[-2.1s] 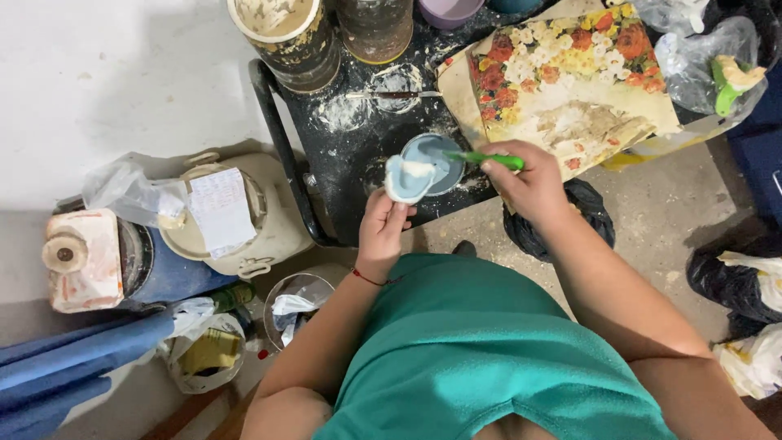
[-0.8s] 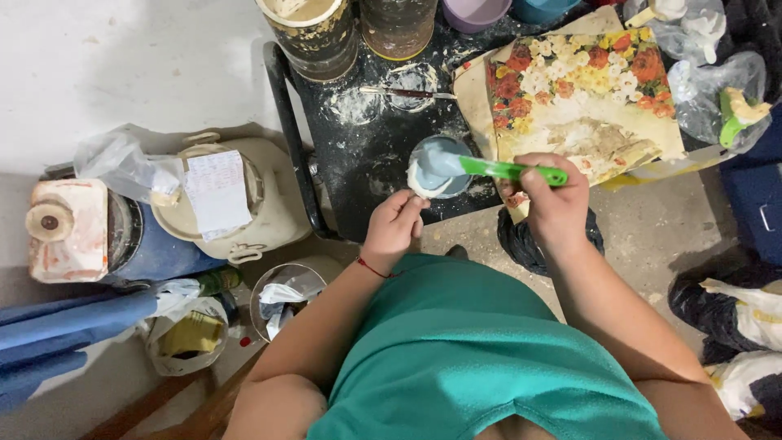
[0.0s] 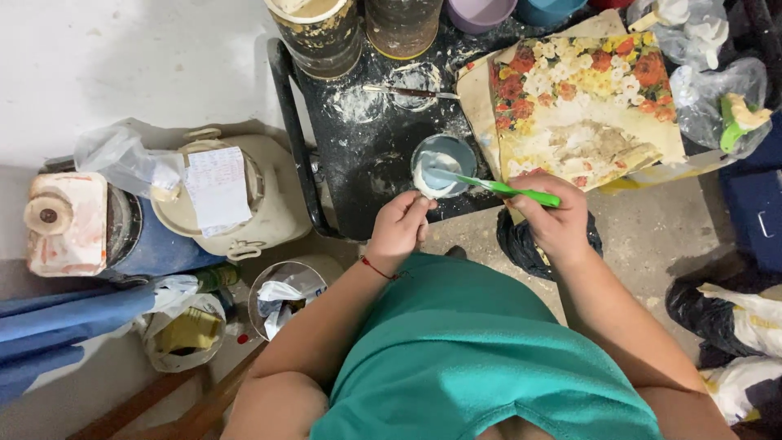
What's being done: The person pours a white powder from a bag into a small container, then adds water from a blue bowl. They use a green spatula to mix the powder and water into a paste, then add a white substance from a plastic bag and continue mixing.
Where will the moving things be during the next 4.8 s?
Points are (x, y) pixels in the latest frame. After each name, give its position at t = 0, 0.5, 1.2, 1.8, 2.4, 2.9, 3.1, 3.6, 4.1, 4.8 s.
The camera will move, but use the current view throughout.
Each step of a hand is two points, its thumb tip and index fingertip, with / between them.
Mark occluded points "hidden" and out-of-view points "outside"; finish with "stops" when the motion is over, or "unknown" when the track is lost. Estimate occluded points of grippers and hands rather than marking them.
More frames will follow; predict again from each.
green spatula: (495, 186) (504, 181) (493, 190) (497, 187) (513, 163) (474, 189) (471, 189) (487, 165) (491, 178) (491, 185)
white dental impression tray with blue plaster: (435, 175) (432, 176) (433, 179) (427, 176) (421, 171) (405, 161) (403, 161) (407, 168) (434, 169) (431, 169)
left hand: (423, 198)/(436, 204) (422, 198)/(436, 202) (425, 204)/(436, 209) (418, 202)/(429, 203) (412, 196)/(426, 203) (404, 186)/(408, 181) (405, 186)/(412, 185) (401, 193)/(411, 195) (425, 196)/(438, 198) (423, 196)/(437, 199)
right hand: (509, 199)/(512, 186) (522, 196)/(525, 182) (506, 203)/(505, 188) (516, 202)/(514, 190) (533, 177)/(529, 163) (474, 196)/(470, 184) (494, 189)/(487, 183) (529, 171)/(513, 176) (501, 196)/(504, 183) (507, 203)/(506, 190)

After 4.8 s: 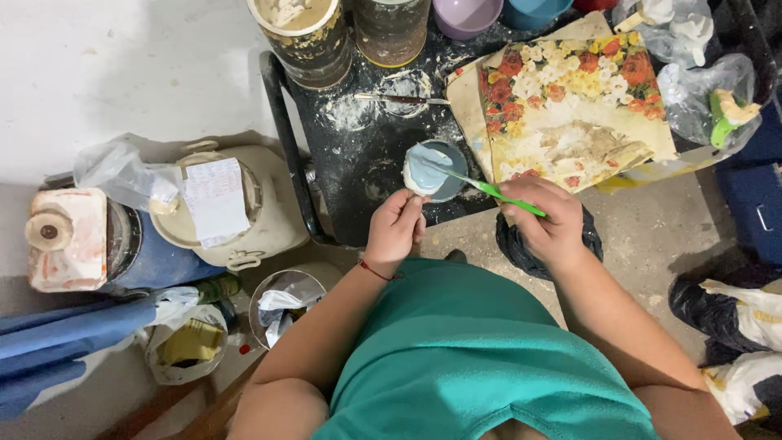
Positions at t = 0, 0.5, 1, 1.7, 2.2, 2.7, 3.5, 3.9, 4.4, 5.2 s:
green spatula: (483, 187) (490, 150) (501, 158) (502, 172) (483, 189) (499, 178) (464, 183) (463, 196) (484, 165) (480, 186)
white dental impression tray with blue plaster: (424, 172) (438, 176) (432, 176) (429, 176) (425, 175) (421, 172) (390, 164) (393, 165) (410, 169) (419, 169)
left hand: (418, 200)/(432, 202) (426, 204)/(439, 206) (422, 205)/(434, 207) (420, 204)/(433, 205) (420, 203)/(433, 204) (415, 200)/(429, 202) (391, 189)/(401, 191) (393, 189)/(405, 202) (401, 197)/(413, 197) (413, 199)/(423, 194)
right hand: (499, 204)/(498, 192) (517, 160)/(512, 146) (523, 170)/(521, 153) (527, 187)/(523, 173) (502, 204)/(499, 192) (521, 192)/(515, 179) (473, 193)/(470, 182) (494, 194)/(484, 189) (518, 174)/(514, 165) (496, 202)/(493, 194)

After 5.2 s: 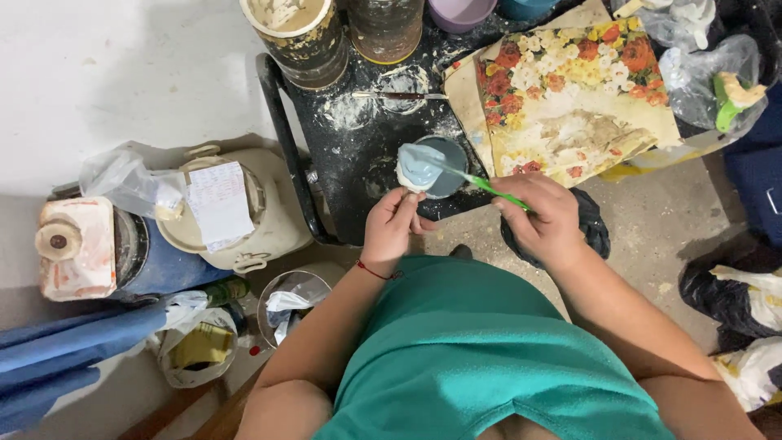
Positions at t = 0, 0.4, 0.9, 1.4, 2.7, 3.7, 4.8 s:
green spatula: (479, 182) (487, 179) (496, 168) (467, 191) (490, 167) (489, 146) (494, 155)
white dental impression tray with blue plaster: (418, 167) (415, 166) (413, 164) (415, 163) (413, 165) (445, 192) (422, 174)
left hand: (413, 197)/(422, 192) (411, 195)/(423, 193) (410, 194)/(423, 190) (411, 195)/(425, 193) (413, 196)/(425, 194) (429, 215)/(441, 218) (409, 204)/(420, 202)
right hand: (495, 198)/(492, 190) (505, 195)/(503, 184) (525, 184)/(521, 169) (482, 207)/(479, 195) (520, 180)/(517, 166) (519, 145)/(515, 131) (524, 164)/(524, 149)

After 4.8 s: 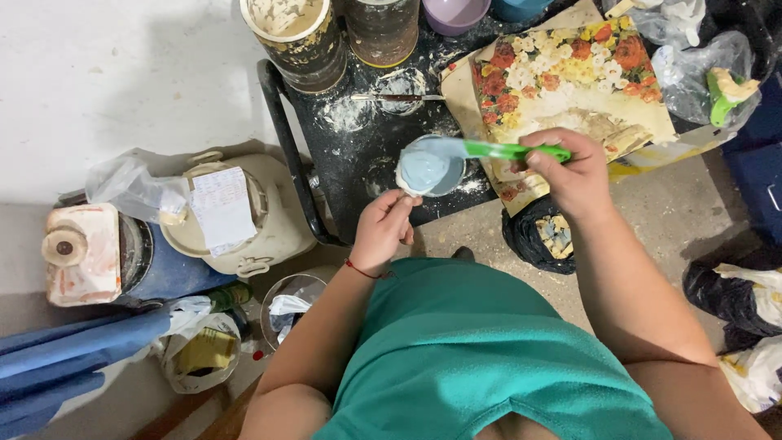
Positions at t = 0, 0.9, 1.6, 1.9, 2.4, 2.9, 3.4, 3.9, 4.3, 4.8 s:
green spatula: (491, 150) (460, 179) (472, 161) (482, 166) (473, 165) (470, 173) stops
white dental impression tray with blue plaster: (422, 171) (372, 162) (415, 164) (416, 163) (395, 161) (476, 157) (727, 101) (691, 83) (700, 82) (692, 81)
left hand: (409, 201)/(420, 199) (370, 192)/(380, 188) (408, 196)/(420, 192) (407, 195)/(419, 192) (389, 195)/(401, 192) (446, 199)/(461, 195) (671, 142)/(681, 153) (661, 119)/(658, 123) (671, 120)/(663, 133) (719, 144)/(704, 167)
right hand: (521, 158)/(521, 143) (490, 178)/(483, 177) (484, 175)/(485, 160) (499, 177)/(496, 168) (508, 169)/(501, 161) (543, 184)/(566, 146) (713, 227)/(715, 218) (762, 225)/(765, 218) (771, 209)/(773, 200) outside

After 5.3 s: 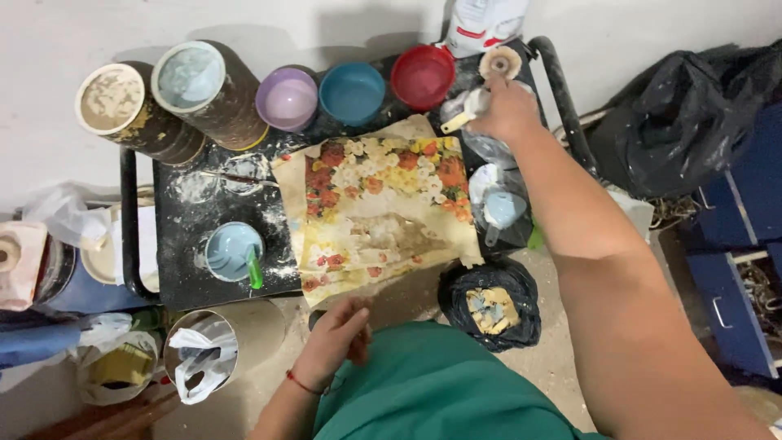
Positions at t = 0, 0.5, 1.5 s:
yellow-handled dental impression tray: (474, 106) (487, 97) (172, 392)
left hand: (366, 311)/(375, 304) (374, 307)/(386, 297) (155, 418)/(157, 425)
right hand: (466, 129)/(486, 83) (491, 120)/(499, 75) (252, 254)/(278, 229)

